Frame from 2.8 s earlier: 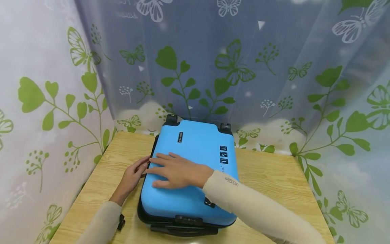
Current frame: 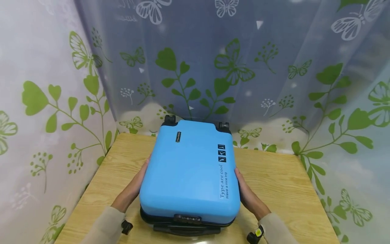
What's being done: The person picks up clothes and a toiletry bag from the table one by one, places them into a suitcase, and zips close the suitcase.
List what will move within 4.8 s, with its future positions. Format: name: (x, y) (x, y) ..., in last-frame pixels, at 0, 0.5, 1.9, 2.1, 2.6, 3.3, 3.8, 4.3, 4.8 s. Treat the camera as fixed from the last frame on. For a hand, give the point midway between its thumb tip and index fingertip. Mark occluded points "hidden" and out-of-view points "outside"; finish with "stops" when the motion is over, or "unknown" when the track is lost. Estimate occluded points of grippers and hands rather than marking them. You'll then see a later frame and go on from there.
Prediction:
blue hard-shell suitcase: (191, 170) (190, 171) (196, 173) (197, 173) stops
left hand: (153, 152) (151, 152) (162, 154) (164, 153) (162, 152) (153, 168) (150, 174) (150, 178) (151, 175)
right hand: (231, 164) (230, 163) (238, 168) (239, 170) (242, 166) (243, 152) (242, 146) (241, 146) (245, 150)

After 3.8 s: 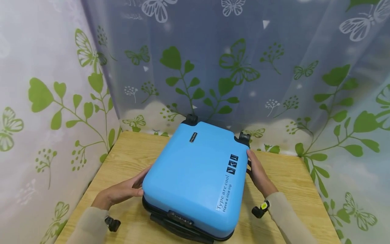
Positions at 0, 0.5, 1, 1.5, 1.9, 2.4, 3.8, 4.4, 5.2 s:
blue hard-shell suitcase: (200, 174) (200, 174) (202, 175) (205, 175) (209, 177) (212, 179) (206, 180) (208, 179) (215, 173)
left hand: (153, 173) (153, 177) (154, 173) (157, 167) (162, 161) (164, 160) (154, 179) (156, 169) (168, 152)
right hand: (245, 147) (244, 146) (249, 151) (254, 159) (263, 169) (272, 171) (264, 161) (267, 170) (271, 182)

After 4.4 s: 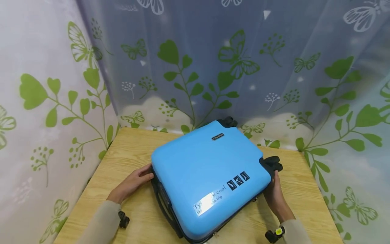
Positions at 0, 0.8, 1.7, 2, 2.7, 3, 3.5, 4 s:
blue hard-shell suitcase: (208, 176) (215, 169) (216, 168) (216, 168) (216, 161) stops
left hand: (156, 165) (167, 148) (168, 148) (168, 152) (174, 140) (176, 136) stops
right hand: (267, 166) (271, 178) (276, 169) (275, 168) unknown

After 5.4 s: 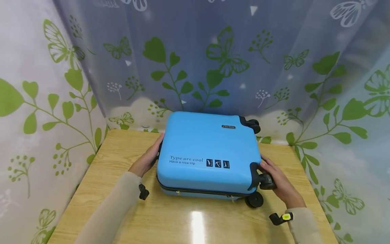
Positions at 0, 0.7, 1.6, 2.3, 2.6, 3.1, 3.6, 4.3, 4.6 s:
left hand: (167, 134) (162, 145) (159, 177) (176, 193) (180, 193) (181, 191) (182, 193) (184, 192) (182, 195)
right hand: (258, 155) (243, 158) (217, 163) unknown

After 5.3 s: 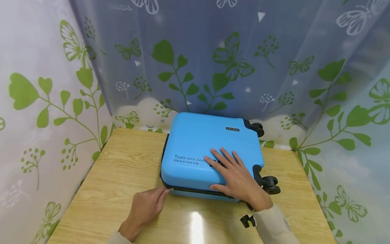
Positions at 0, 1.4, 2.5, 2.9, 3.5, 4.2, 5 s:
blue hard-shell suitcase: (211, 152) (211, 153) (211, 153) (211, 153) (211, 153) (211, 153) (214, 160)
left hand: (168, 190) (160, 162) (163, 150) (163, 151) (167, 134) (174, 131) (171, 141)

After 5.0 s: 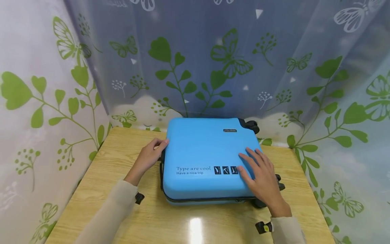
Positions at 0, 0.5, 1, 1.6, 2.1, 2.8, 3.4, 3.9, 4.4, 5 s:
blue hard-shell suitcase: (213, 159) (213, 160) (213, 160) (213, 163) (214, 167) (213, 170) stops
left hand: (169, 140) (169, 131) (173, 123) (173, 127) (171, 133) (169, 139) (169, 142) (163, 151) (163, 180) (166, 189)
right hand: (237, 159) (239, 160) (240, 160) (242, 161) (244, 162) (248, 162) (250, 161) (239, 163) (220, 171) (208, 185)

